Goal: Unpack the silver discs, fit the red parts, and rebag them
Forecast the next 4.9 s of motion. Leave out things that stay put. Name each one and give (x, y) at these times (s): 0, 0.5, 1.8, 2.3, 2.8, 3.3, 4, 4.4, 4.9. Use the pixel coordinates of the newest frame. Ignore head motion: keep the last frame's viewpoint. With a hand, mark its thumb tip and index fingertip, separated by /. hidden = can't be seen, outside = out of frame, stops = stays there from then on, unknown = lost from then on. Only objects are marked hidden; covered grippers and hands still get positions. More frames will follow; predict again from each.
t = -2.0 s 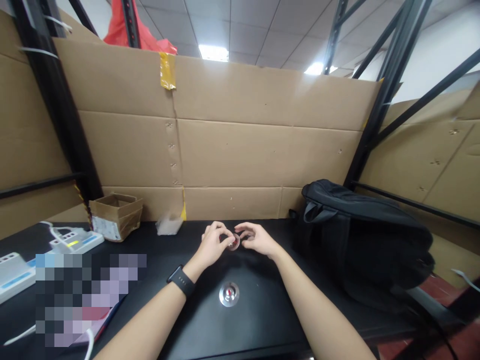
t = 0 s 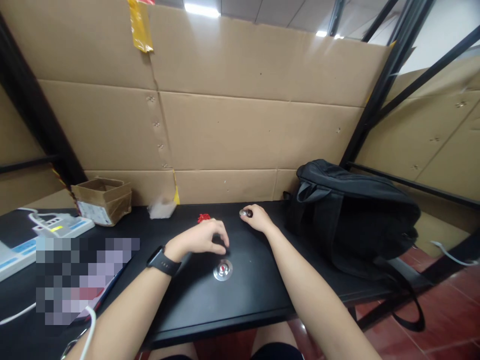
silver disc: (223, 270) (224, 245) (223, 217) (244, 208) (245, 213) stops
small red plastic part: (223, 268) (224, 242) (229, 216) (210, 217) hidden hidden hidden hidden hidden
left hand: (225, 250)/(228, 246) (229, 245)/(226, 245) (222, 217)/(224, 218) (208, 216)/(207, 218) (196, 211)/(198, 207) (207, 231)/(197, 213) (209, 231)/(201, 213) (210, 230)/(203, 209) (213, 225)/(210, 224)
right hand: (242, 216)/(243, 211) (234, 226)/(229, 216) (224, 225)/(224, 209) (241, 214)/(240, 205) (244, 217)/(243, 210) (241, 225)/(254, 209) (241, 224)/(252, 210) (241, 223)/(249, 209) (245, 216)/(242, 208)

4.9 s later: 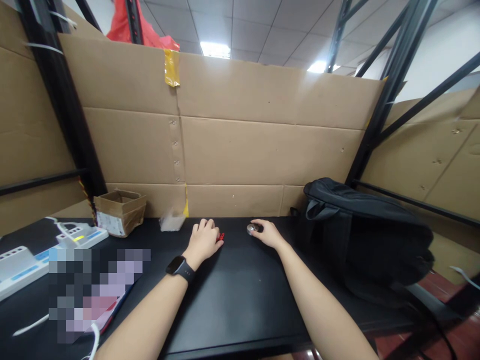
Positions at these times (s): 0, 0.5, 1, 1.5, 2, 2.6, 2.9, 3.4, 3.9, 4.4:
silver disc: (252, 228) (253, 228) (245, 220) (231, 226) (233, 224) (233, 226) (231, 228) (235, 230) (242, 239) (248, 248)
small red plastic part: hidden (222, 235) (230, 227) (227, 228) (230, 228) (233, 228) (232, 229) (235, 230) (237, 234) (251, 245)
left hand: (222, 240)/(219, 240) (222, 233)/(220, 237) (231, 230)/(230, 228) (236, 229)/(235, 229) (235, 227)/(235, 227) (235, 227)/(237, 227) (232, 228)/(232, 230) (233, 231)/(233, 232) (238, 237)/(238, 240) (225, 239)/(226, 236)
right hand: (253, 232)/(250, 224) (253, 232)/(250, 223) (245, 225)/(244, 217) (233, 234)/(233, 221) (235, 233)/(234, 222) (235, 235)/(234, 223) (236, 229)/(234, 228) (238, 229)/(238, 233) (240, 230)/(238, 234) (251, 243)/(252, 245)

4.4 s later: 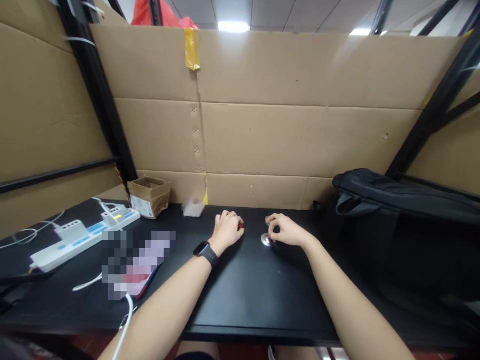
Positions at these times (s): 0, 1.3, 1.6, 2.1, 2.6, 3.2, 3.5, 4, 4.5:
silver disc: hidden (270, 220) (268, 216) (252, 215) (252, 217) (255, 220) (254, 222) (254, 221) hidden
left hand: (243, 228)/(244, 226) (247, 224)/(247, 227) (249, 222)/(250, 224) (252, 219)/(253, 219) (253, 218)/(253, 218) (254, 221)/(254, 221) (253, 220)/(253, 220) (253, 221)/(255, 222) (256, 222)/(257, 223)
right hand: (270, 235)/(271, 237) (271, 221)/(270, 216) (268, 218)/(268, 213) (256, 221)/(255, 214) (254, 224)/(253, 214) (256, 217)/(255, 225) (257, 218)/(254, 217) (255, 221)/(254, 220) (252, 223)/(252, 225)

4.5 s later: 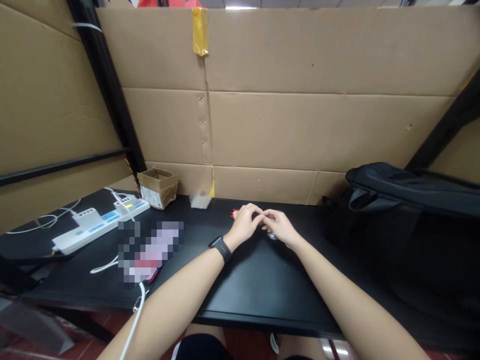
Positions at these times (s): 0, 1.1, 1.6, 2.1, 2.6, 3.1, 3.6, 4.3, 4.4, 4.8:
silver disc: hidden (244, 226) (252, 218) (256, 217) (260, 216) stops
small red plastic part: hidden (257, 226) (259, 216) (258, 215) (262, 217) stops
left hand: (263, 216)/(263, 217) (245, 225)/(244, 222) (253, 215)/(251, 217) unknown
right hand: (259, 216)/(258, 219) (263, 228)/(254, 225) (260, 219)/(256, 218) (262, 218)/(259, 215) (263, 219)/(261, 218) (263, 218)/(260, 218) stops

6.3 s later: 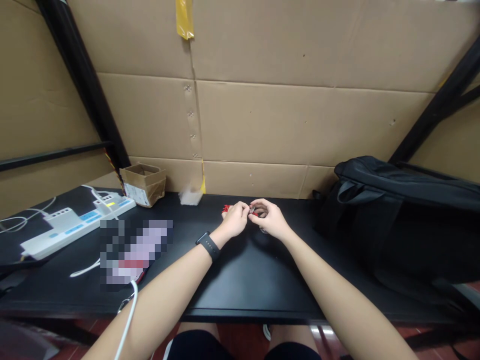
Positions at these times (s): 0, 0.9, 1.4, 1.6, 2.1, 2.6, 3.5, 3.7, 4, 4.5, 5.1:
silver disc: (251, 210) (261, 212) (259, 222) (255, 230) (258, 237) stops
silver disc: hidden hidden hidden (271, 208) (271, 209) (270, 208) (253, 204) (253, 203) (255, 204) (254, 206) (254, 211)
small red plastic part: (255, 212) (252, 213) (254, 218) (250, 225) (261, 233) stops
small red plastic part: hidden hidden hidden hidden (234, 217) (239, 213) (250, 206) (250, 205) (252, 206) (251, 207) (253, 212)
left hand: (247, 208)/(248, 212) (247, 207)/(248, 211) (239, 200)/(234, 203) (238, 202)/(233, 205) (228, 216)/(234, 216) (238, 214)/(238, 218) (254, 207)/(252, 204) (255, 207)/(255, 204) (258, 206)/(257, 208) (254, 207)/(256, 208) (256, 212)/(252, 213)
right hand: (251, 217)/(251, 207) (254, 222)/(257, 214) (258, 231)/(266, 221) (256, 241)/(259, 225) (271, 212)/(267, 205) (271, 212)/(268, 205) (254, 214)/(256, 200) (254, 214)/(257, 200) (256, 214)/(258, 200) (254, 216)/(255, 203) (254, 222)/(255, 210)

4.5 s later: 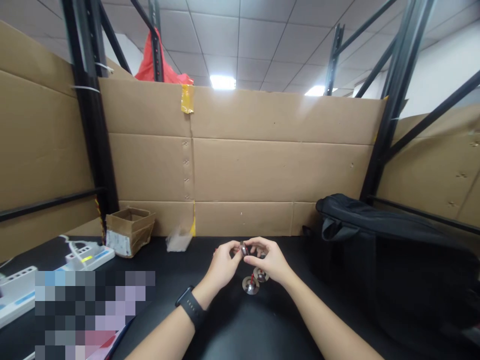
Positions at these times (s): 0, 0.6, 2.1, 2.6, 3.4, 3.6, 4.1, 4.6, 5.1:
silver disc: (245, 249) (245, 254) (246, 266) (249, 277) stops
silver disc: hidden hidden hidden (262, 249) (257, 243) (244, 247) stops
small red plastic part: (242, 250) (245, 255) (250, 260) (251, 269) stops
small red plastic part: hidden hidden hidden hidden (229, 248) (240, 248) stops
left hand: (245, 250)/(247, 251) (247, 256)/(243, 257) (248, 261)/(249, 261) (225, 254)/(230, 253) (229, 249)/(230, 252) (239, 250)/(240, 247) (242, 249)/(243, 249) stops
right hand: (245, 260)/(245, 245) (246, 268)/(246, 253) (256, 249)/(256, 249) (262, 255)/(259, 246) (257, 249)/(256, 240) (248, 258)/(245, 242) (245, 260)/(243, 241) (244, 260)/(246, 248) (248, 251)/(247, 252)

